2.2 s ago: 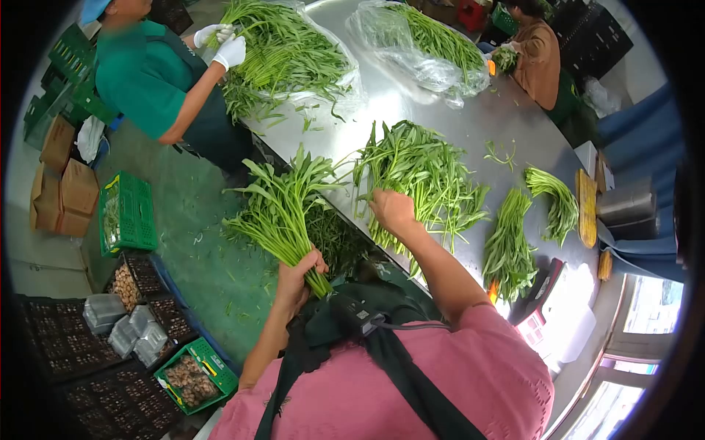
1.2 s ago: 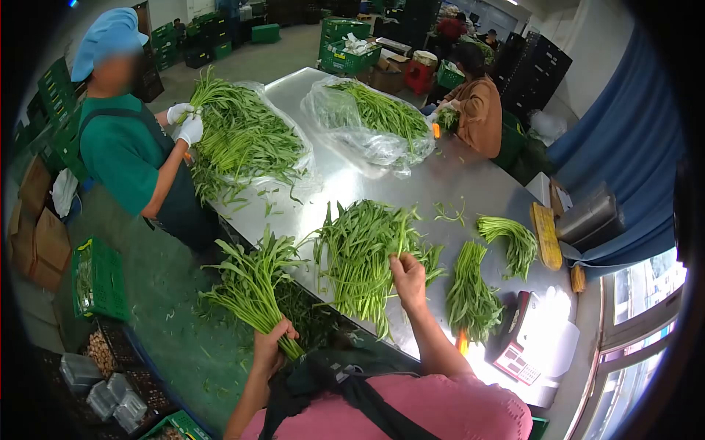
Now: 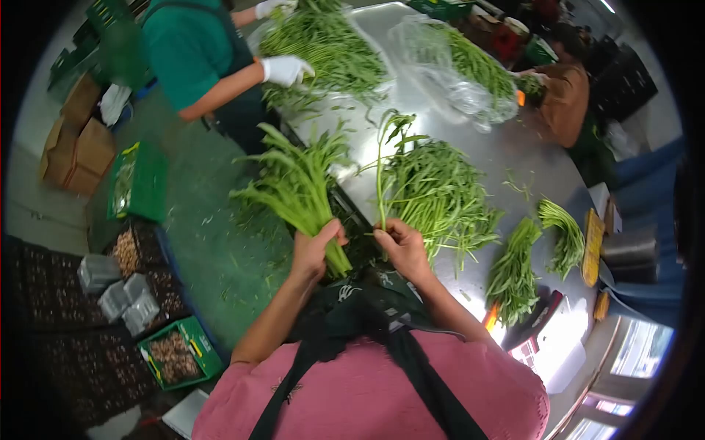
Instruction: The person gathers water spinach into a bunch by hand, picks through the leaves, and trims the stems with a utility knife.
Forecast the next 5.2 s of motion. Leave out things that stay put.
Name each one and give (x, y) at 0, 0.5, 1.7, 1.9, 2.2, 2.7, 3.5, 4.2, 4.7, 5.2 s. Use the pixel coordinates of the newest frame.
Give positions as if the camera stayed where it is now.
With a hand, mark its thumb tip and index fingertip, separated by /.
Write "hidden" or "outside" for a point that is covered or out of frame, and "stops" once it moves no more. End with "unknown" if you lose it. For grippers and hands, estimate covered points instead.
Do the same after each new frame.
bunch of water spinach: (302, 196) (320, 188) (300, 186) (275, 185) (285, 189) (300, 196) (283, 194) (332, 203) (333, 197) (334, 203)
water spinach stalk: (381, 170) (353, 177) hidden hidden hidden hidden hidden hidden hidden hidden
left hand: (337, 220)/(336, 223) (353, 224)/(351, 218) (331, 222)/(330, 217) (304, 215)/(302, 209) (318, 219)/(318, 216) (325, 224)/(329, 216) (316, 223)/(319, 222) (352, 250)/(354, 245) (335, 257)/(360, 253) (351, 257)/(361, 259)
right hand: (375, 233)/(375, 231) (363, 246)/(369, 235) (347, 260)/(355, 257) (351, 261)/(356, 254) (337, 250)/(338, 235) (350, 230)/(347, 232) (341, 271)/(344, 270) (355, 234)/(337, 233) (327, 220)/(321, 215) (326, 220)/(320, 222)

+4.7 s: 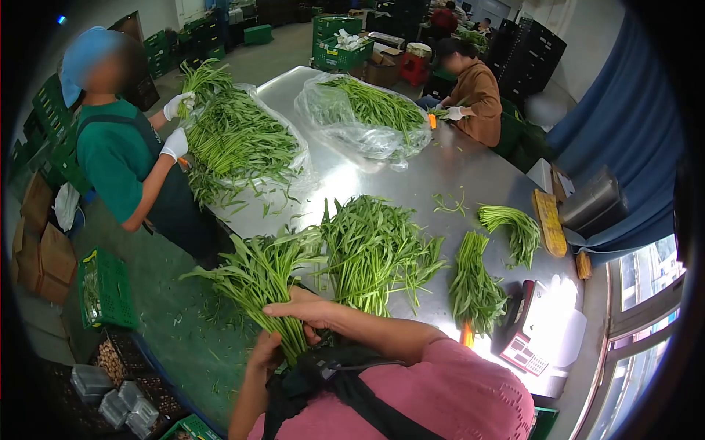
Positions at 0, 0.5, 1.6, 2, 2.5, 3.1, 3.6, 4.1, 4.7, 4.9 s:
bunch of water spinach: (264, 286) (268, 290) (229, 302) (217, 312) (220, 307) (220, 304) (224, 300) (238, 305) (221, 308) (222, 305)
water spinach stalk: hidden hidden hidden hidden hidden (372, 237) (284, 257) (259, 287) hidden hidden
left hand: (278, 338)/(305, 327) (295, 333)/(307, 331) (266, 324)/(269, 323) (252, 329)/(255, 328) (254, 327)/(259, 329) (258, 324)/(261, 327) (273, 316)/(273, 311) (272, 327)/(274, 319) (254, 323)/(254, 321) (259, 323)/(259, 320)
right hand: (265, 307)/(262, 302) (264, 307)/(263, 309) (358, 256)/(356, 251) (300, 308)/(295, 305) (336, 271)/(354, 272) (374, 253)/(372, 253) (299, 307)/(298, 305) (293, 338)/(294, 330) (333, 304)/(337, 298) (303, 306)/(299, 294)

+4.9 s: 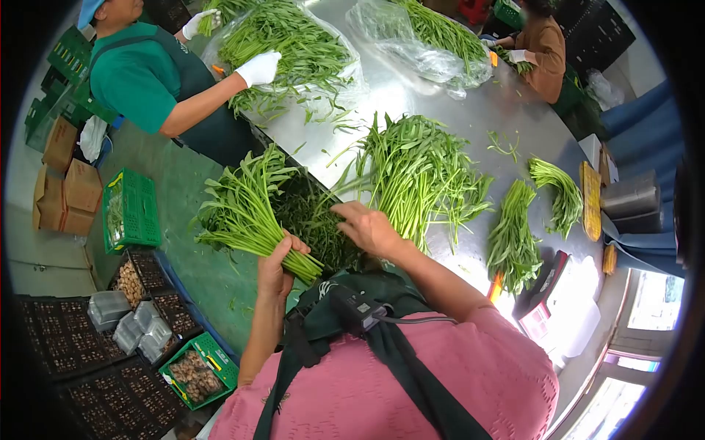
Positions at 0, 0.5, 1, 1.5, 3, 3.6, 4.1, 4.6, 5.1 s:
bunch of water spinach: (249, 216) (243, 222) (253, 216) (257, 204) (266, 210) (238, 218) (262, 213) (264, 216) (263, 223)
water spinach stalk: hidden hidden (441, 136) (412, 138) (299, 206) (267, 224) hidden hidden hidden
left hand: (289, 238)/(289, 236) (284, 245)/(285, 242) (291, 240)/(290, 237) (302, 229)/(304, 226) (303, 234)/(301, 225) (271, 225)/(270, 223) (301, 246)/(306, 237) (311, 255)/(311, 247) (312, 260)/(312, 255)
right hand: (340, 223)/(338, 209) (383, 190)/(393, 187) (439, 171)/(455, 152) (387, 187)/(390, 190) (307, 227)/(311, 224) (318, 249)/(322, 238) (317, 255)/(319, 253) (339, 202)/(341, 192) (324, 208)/(326, 200)

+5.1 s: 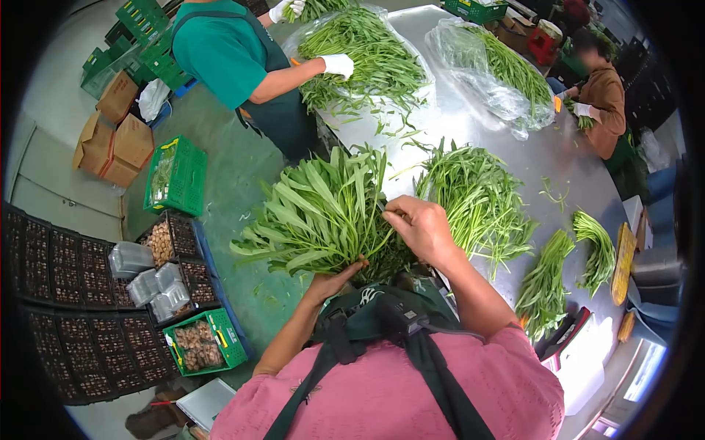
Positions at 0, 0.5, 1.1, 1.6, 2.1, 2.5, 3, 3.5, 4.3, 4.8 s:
bunch of water spinach: (324, 218) (329, 213) (325, 208) (307, 210) (323, 233) (336, 233) (336, 241) (329, 242) (331, 240) (337, 235)
left hand: (359, 264)/(360, 260) (362, 263)/(363, 258) (356, 252)/(357, 252) (345, 249)/(345, 245) (311, 245)/(306, 239) (296, 252)/(305, 255) (319, 246)/(315, 234) (320, 257)/(320, 245) (319, 258)/(318, 248) (315, 254)/(313, 244)
right hand: (389, 217)/(392, 209) (384, 203)/(384, 197) (410, 196)/(414, 202) (380, 244)/(383, 225) (391, 263)/(389, 249) (398, 244)/(402, 240) (347, 186)/(357, 175) (357, 197)/(359, 193) (379, 214)/(376, 207) (373, 213)/(369, 207)

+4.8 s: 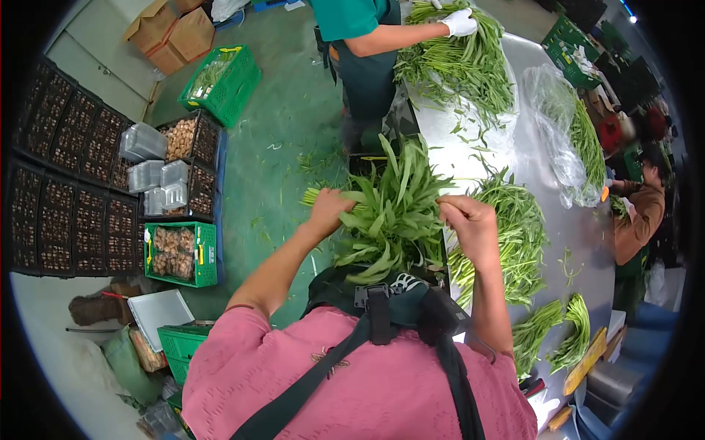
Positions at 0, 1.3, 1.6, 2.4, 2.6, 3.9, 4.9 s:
bunch of water spinach: (388, 209) (376, 214) (377, 212) (372, 190) (358, 172) (381, 208) (351, 187)
left hand: (348, 215)/(351, 205) (347, 211)/(346, 205) (346, 211)/(345, 204) (355, 212)/(354, 206) (352, 209)/(352, 205) (344, 201)/(348, 189) (367, 222)/(365, 222)
right hand: (444, 207)/(443, 199) (439, 199)/(443, 194) (443, 196)/(446, 187) (399, 243)/(401, 240) (440, 231)/(439, 231) (407, 275)/(411, 259) (492, 262)/(498, 266)

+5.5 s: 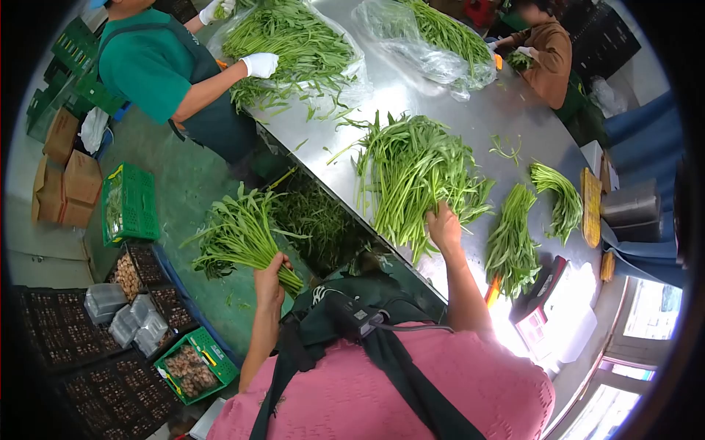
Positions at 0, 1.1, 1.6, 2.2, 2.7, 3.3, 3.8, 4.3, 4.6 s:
bunch of water spinach: (242, 235) (230, 226) (191, 256) (199, 257) (229, 232) (256, 210) (238, 224) (229, 237) (236, 231)
handful of water spinach stalks: (438, 187) (427, 161) (297, 172) (419, 185) (450, 179) (461, 146) (465, 165) hidden hidden
left hand: (279, 254)/(278, 254) (269, 248)/(268, 247) (230, 265)/(230, 265) (232, 269)/(232, 268) (268, 248)/(267, 248) (302, 232)/(299, 231) (276, 247)/(274, 246) (266, 254)/(265, 254) (271, 248)/(271, 251)
right hand: (433, 215)/(439, 204) (426, 189)/(420, 199) (324, 197)/(316, 203) (413, 214)/(413, 211) (440, 198)/(449, 200) (464, 183)/(460, 184) (472, 191)/(467, 187) (401, 220)/(407, 222) (449, 211)/(450, 214)

